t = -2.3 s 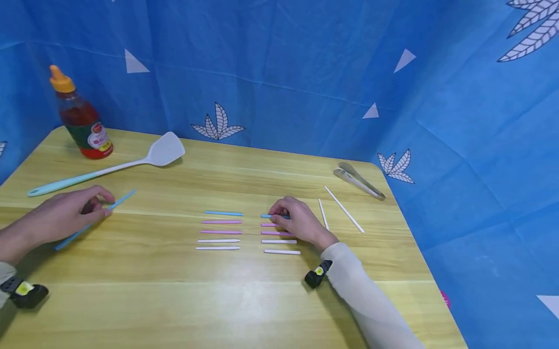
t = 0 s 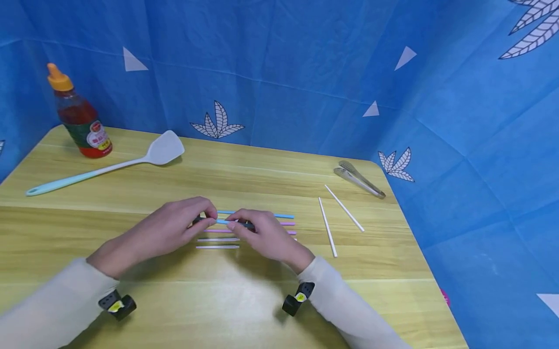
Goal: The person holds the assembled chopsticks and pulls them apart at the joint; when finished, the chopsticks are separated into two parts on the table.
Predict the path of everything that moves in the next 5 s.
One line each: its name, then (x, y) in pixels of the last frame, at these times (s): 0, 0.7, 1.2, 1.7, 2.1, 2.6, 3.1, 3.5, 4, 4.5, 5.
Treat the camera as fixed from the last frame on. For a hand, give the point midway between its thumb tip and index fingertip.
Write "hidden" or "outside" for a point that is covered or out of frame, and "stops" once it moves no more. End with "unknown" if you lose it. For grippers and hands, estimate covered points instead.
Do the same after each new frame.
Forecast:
blue chopstick tip half: (197, 220) (228, 222) (234, 223) (218, 207) (184, 193) (205, 193) (222, 201) stops
blue chopstick handle half: (235, 223) (264, 223) (269, 226) (284, 215) (327, 201) (297, 195) (279, 205) stops
left hand: (218, 220) (243, 224) (247, 225) (226, 208) (196, 191) (216, 192) (231, 201) stops
right hand: (230, 224) (256, 224) (265, 228) (283, 217) (321, 198) (293, 195) (276, 205) (273, 207) (284, 201) (327, 219) (333, 228)

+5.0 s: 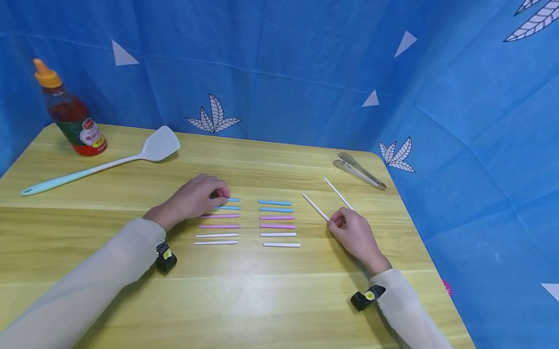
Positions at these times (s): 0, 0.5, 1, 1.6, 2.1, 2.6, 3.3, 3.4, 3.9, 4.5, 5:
white chopstick tip half: (314, 206) (287, 191) (239, 212) (231, 219) (229, 229) (221, 231) (208, 247) (209, 250) (216, 252) stops
white chopstick handle half: (336, 229) (318, 207) (276, 210) (267, 219) (266, 230) (278, 231) (293, 253) (289, 256) (281, 253) stops
left hand: (230, 199) (230, 188) (245, 201) (243, 222) (242, 231) (229, 232) (217, 246) (220, 249) (227, 250) stops
right hand: (333, 222) (311, 203) (271, 212) (255, 221) (257, 231) (284, 233) (286, 253) (283, 256) (276, 253) (287, 243) (347, 202)

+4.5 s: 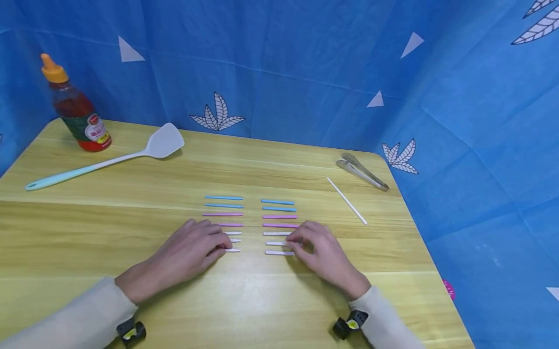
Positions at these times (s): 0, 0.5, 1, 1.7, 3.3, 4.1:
white chopstick tip half: (336, 188) (336, 188) (334, 193) (273, 216) (219, 231) hidden
white chopstick handle half: (356, 211) (356, 211) (357, 214) (308, 221) (281, 230) hidden
left hand: (231, 249) (231, 249) (231, 249) (231, 228) (230, 233) unknown
right hand: (290, 242) (350, 203) (353, 208) (307, 220) (285, 231) unknown

